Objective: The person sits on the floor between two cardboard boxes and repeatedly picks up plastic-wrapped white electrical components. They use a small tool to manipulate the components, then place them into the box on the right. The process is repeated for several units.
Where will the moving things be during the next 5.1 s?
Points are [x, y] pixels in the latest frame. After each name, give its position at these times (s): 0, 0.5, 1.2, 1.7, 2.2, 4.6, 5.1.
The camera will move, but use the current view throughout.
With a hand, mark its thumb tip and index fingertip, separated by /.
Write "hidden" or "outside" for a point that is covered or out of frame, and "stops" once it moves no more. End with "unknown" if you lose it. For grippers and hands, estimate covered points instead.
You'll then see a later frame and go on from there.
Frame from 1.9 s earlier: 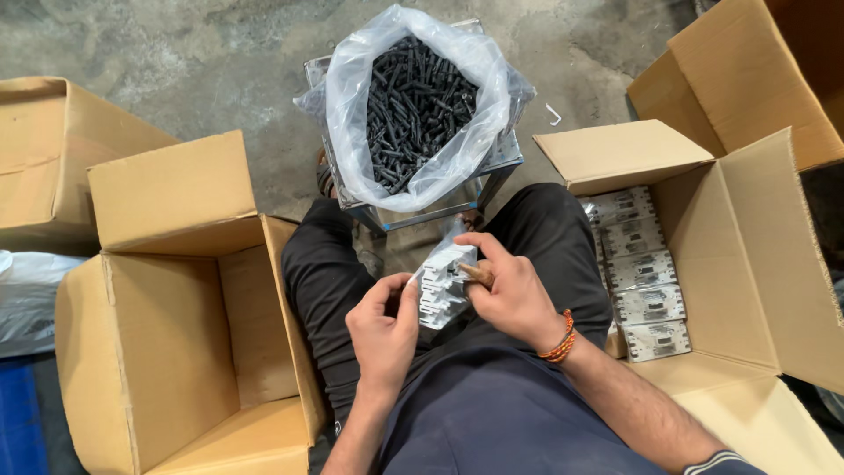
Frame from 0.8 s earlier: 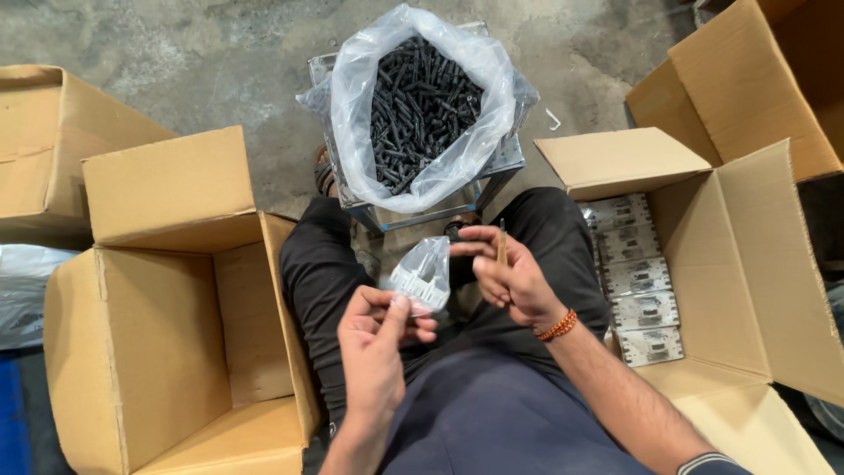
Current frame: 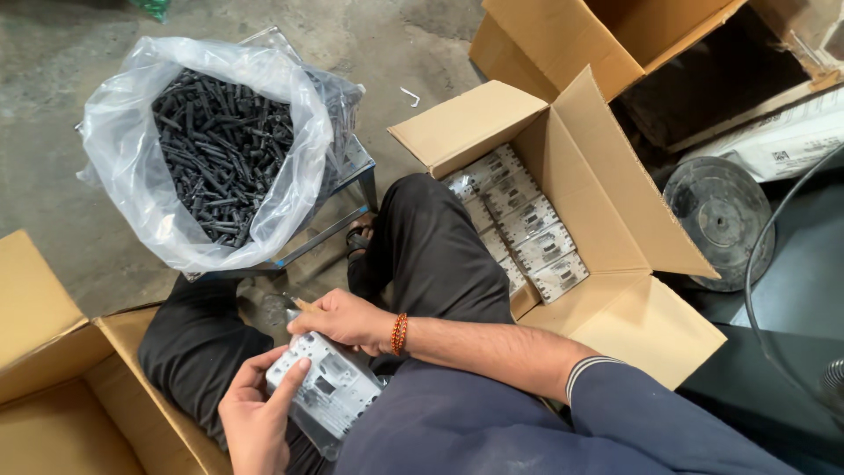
white circuit breaker housing in clear wrap: [326, 387] [331, 372] [476, 267] [508, 303] [507, 305] hidden hidden
small wooden-handled tool: [306, 306] [332, 315] [538, 223] [527, 281] [526, 282] hidden [417, 235]
flat cardboard divider sheet: [139, 416] [139, 416] hidden hidden hidden [179, 408] outside
left hand: [305, 366]/[291, 349] [342, 376]/[313, 340] [379, 342]/[364, 312] [372, 353]/[370, 347] [370, 352]/[363, 344] [153, 442]/[110, 471] outside
right hand: [293, 328]/[299, 342] [353, 353]/[339, 322] [532, 266]/[517, 242] [524, 299]/[520, 283] [524, 310]/[531, 294] [419, 199]/[438, 213] [394, 234]/[409, 244]

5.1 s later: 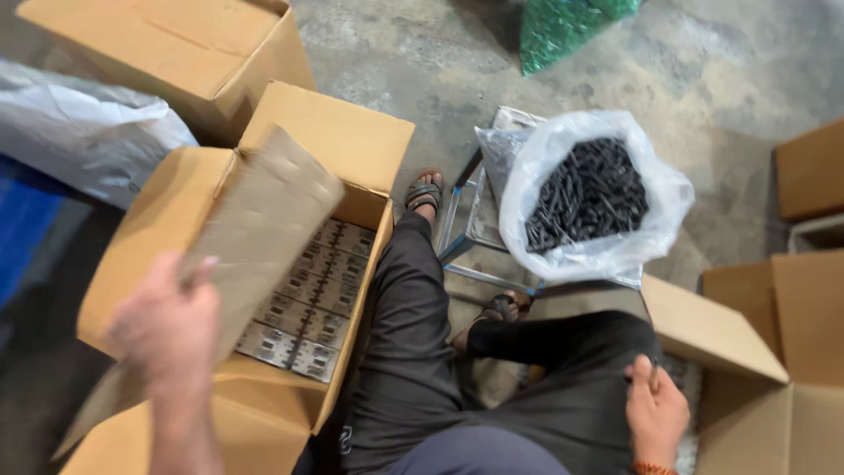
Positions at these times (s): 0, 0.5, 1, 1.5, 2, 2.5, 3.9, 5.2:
small wooden-handled tool: [654, 379] outside outside outside [690, 430] [674, 377] [637, 356] hidden
flat cardboard divider sheet: [244, 257] [722, 343] outside [721, 449] [691, 445] outside stops
white circuit breaker housing: [346, 280] [346, 280] [346, 280] [346, 280] [346, 280] [346, 280] [316, 258] [519, 339]
small clear plastic bag: hidden hidden hidden hidden hidden hidden [316, 254] [527, 320]
left hand: [208, 273]/[186, 276] [529, 315]/[521, 298] [643, 426]/[633, 401] [463, 341]/[459, 331] [461, 326]/[441, 299] [336, 260]/[329, 263] [285, 259]/[284, 251] [505, 373]/[496, 326]
right hand: [638, 359]/[631, 374] outside outside [733, 457]/[769, 459] [669, 428]/[694, 430] [652, 358]/[657, 373] [613, 352]/[601, 354] [517, 397]/[514, 358]

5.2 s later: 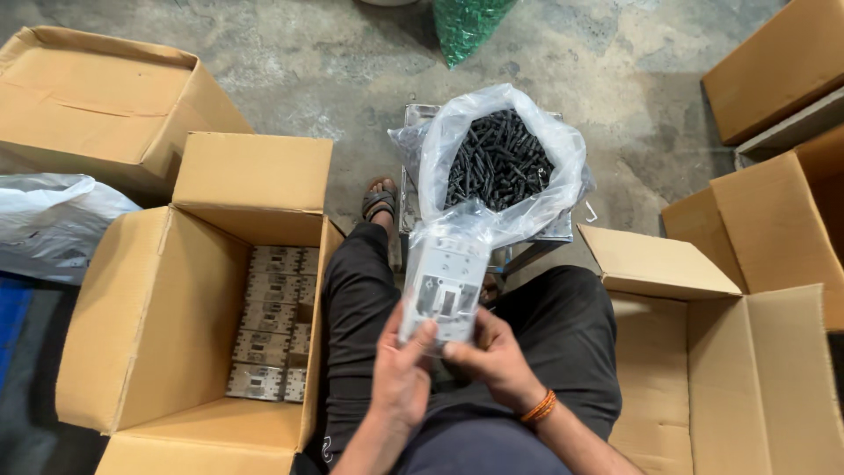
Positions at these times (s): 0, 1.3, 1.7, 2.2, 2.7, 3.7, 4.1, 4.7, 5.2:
small wooden-handled tool: hidden [529, 301] [513, 310] [482, 289] [462, 183] [473, 303] [464, 307] [447, 324] [448, 331]
white circuit breaker housing: [444, 293] [447, 309] [441, 326] [449, 343] [397, 291] [408, 285] [402, 283] [388, 287] [393, 299]
small clear plastic bag: [447, 274] [421, 300] [354, 292] [424, 352] [383, 317] [387, 312] [380, 313] [362, 323] [362, 344]
left hand: [434, 326]/[422, 288] [351, 287]/[355, 287] [363, 282]/[367, 269] [428, 348]/[440, 322] [401, 337]/[389, 281] [425, 325]/[407, 285] [428, 327]/[386, 279] [416, 325]/[378, 293] [416, 329]/[383, 302]
right hand: [453, 346]/[447, 312] [496, 308]/[488, 297] [488, 318]/[477, 307] [466, 302]/[459, 294] [459, 194]/[464, 186] [443, 304]/[455, 301] [448, 319]/[456, 299] [452, 331]/[448, 313] [452, 336]/[450, 322]

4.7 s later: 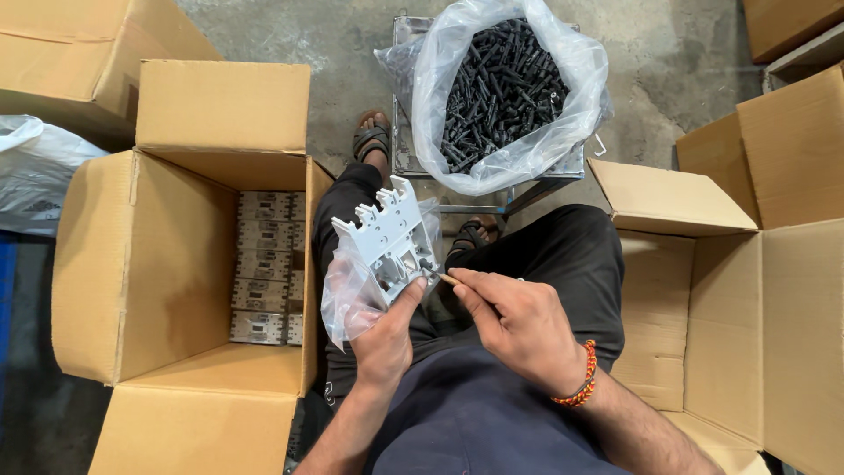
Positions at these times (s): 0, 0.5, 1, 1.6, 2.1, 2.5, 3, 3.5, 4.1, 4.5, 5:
small wooden-handled tool: [454, 282] [455, 290] [484, 272] [518, 250] [538, 281] [524, 317] hidden hidden [630, 272] [557, 315] [554, 316]
white circuit breaker housing: [389, 244] [395, 258] [472, 281] [469, 301] [480, 299] [480, 298] [492, 284] [493, 286] [564, 281] [501, 284] [500, 291]
small clear plastic bag: [363, 284] [363, 306] [426, 296] [418, 292] [388, 251] [417, 256] [472, 278] [476, 280] [458, 262] [452, 266] [445, 257]
left hand: [420, 284]/[378, 251] [421, 288]/[384, 262] [454, 300]/[431, 279] [449, 338]/[451, 271] [339, 234]/[376, 230] [368, 239]/[397, 230] [405, 266]/[374, 244] [463, 289]/[460, 273] [441, 248]/[438, 245] [444, 251]/[440, 247] [461, 263]/[454, 267]
right hand: [459, 290]/[455, 272] [459, 295]/[457, 281] [485, 298]/[483, 313] [501, 296]/[495, 239] [511, 312]/[505, 274] [510, 327]/[489, 273] [516, 304]/[503, 285] [508, 314]/[491, 290] [581, 279]/[587, 248] [521, 314]/[528, 275] [529, 316]/[529, 279]

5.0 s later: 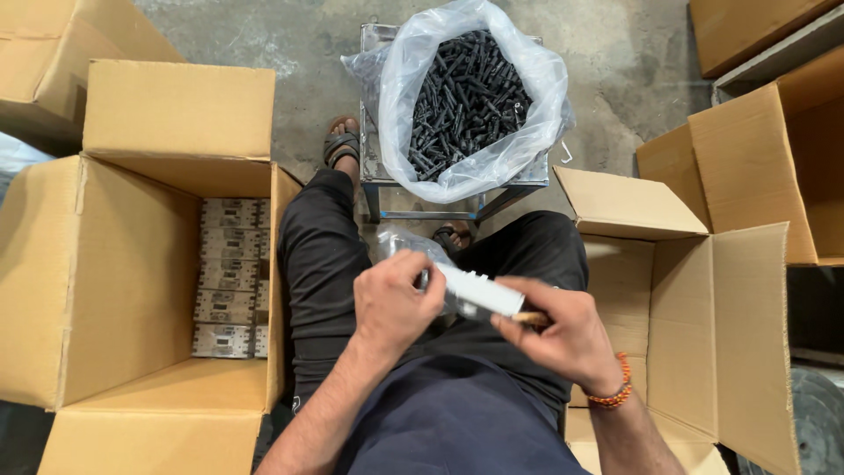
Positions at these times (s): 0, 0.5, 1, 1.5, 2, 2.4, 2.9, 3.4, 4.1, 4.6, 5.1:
small wooden-handled tool: [529, 318] [573, 301] [512, 294] [468, 289] [712, 279] [669, 263] hidden hidden [575, 247] [548, 259] [507, 278]
white circuit breaker housing: [475, 294] [465, 280] [484, 297] [440, 317] [665, 251] [642, 237] [646, 233] [625, 259] stops
small clear plastic bag: [419, 261] [468, 278] [482, 279] [440, 317] [659, 250] [642, 237] [646, 233] [625, 259] stops
white circuit breaker housing in clear wrap: hidden hidden hidden hidden hidden hidden hidden [254, 310] [261, 304] [214, 257] [377, 270]
left hand: [436, 267]/[429, 272] [444, 269]/[446, 271] [494, 307]/[489, 280] [422, 311]/[419, 301] [410, 299]/[416, 302] [403, 315]/[406, 319] [387, 307]/[387, 306] [209, 287]/[210, 286] [274, 285]/[266, 284] [178, 261]/[162, 237] [334, 265]/[343, 246]
right hand: [504, 318]/[504, 282] [525, 293]/[539, 274] [482, 276]/[475, 277] [451, 300]/[460, 303] [709, 263]/[688, 262] [677, 237]/[662, 247] [633, 245]/[634, 245] [578, 255]/[593, 264] [550, 241]/[563, 265] [458, 267]/[446, 278] [468, 271]/[459, 271]

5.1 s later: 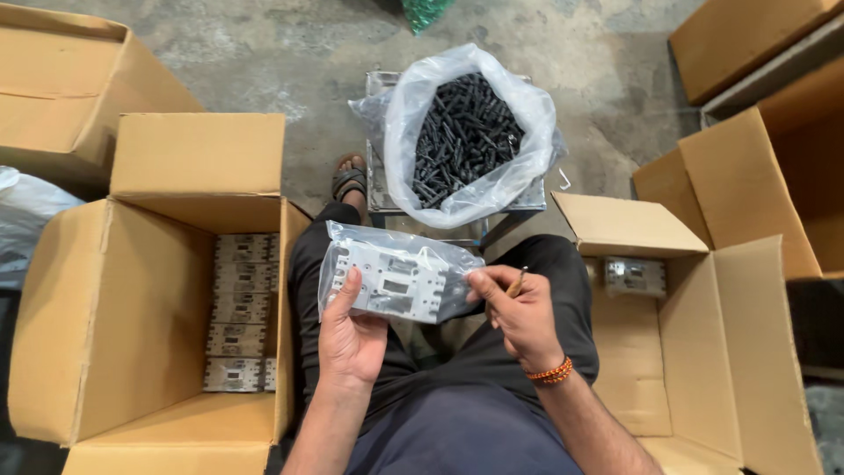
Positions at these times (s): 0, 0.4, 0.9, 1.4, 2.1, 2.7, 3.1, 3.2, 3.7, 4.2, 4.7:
small wooden-handled tool: [516, 284] [496, 285] [506, 280] [459, 294] [470, 160] [471, 288] [438, 328] [432, 335] [454, 293] [429, 308] [428, 307]
white circuit breaker housing in clear wrap: [392, 280] [393, 276] [425, 290] [394, 301] [346, 311] [365, 292] [368, 292] [368, 290] [360, 290] [362, 292] [374, 295]
small black plastic pin: hidden hidden hidden hidden hidden [417, 295] [400, 298] [401, 302] [396, 296] [401, 299] hidden
left hand: [352, 274]/[359, 257] [350, 271]/[364, 258] [335, 267]/[351, 254] [383, 303]/[379, 262] [325, 291]/[347, 276] [347, 267]/[355, 254] [359, 269]/[362, 257] [364, 269]/[364, 256] [360, 272]/[355, 255] [367, 278]/[352, 255] [401, 299]/[365, 258]
right hand: [478, 277]/[470, 278] [468, 289]/[453, 284] [473, 285]/[465, 278] [444, 291]/[428, 297] [478, 161]/[475, 161] [435, 293]/[426, 280] [437, 316]/[409, 296] [434, 322]/[408, 300] [434, 311]/[435, 280] [436, 320]/[427, 298] [435, 319]/[436, 310]

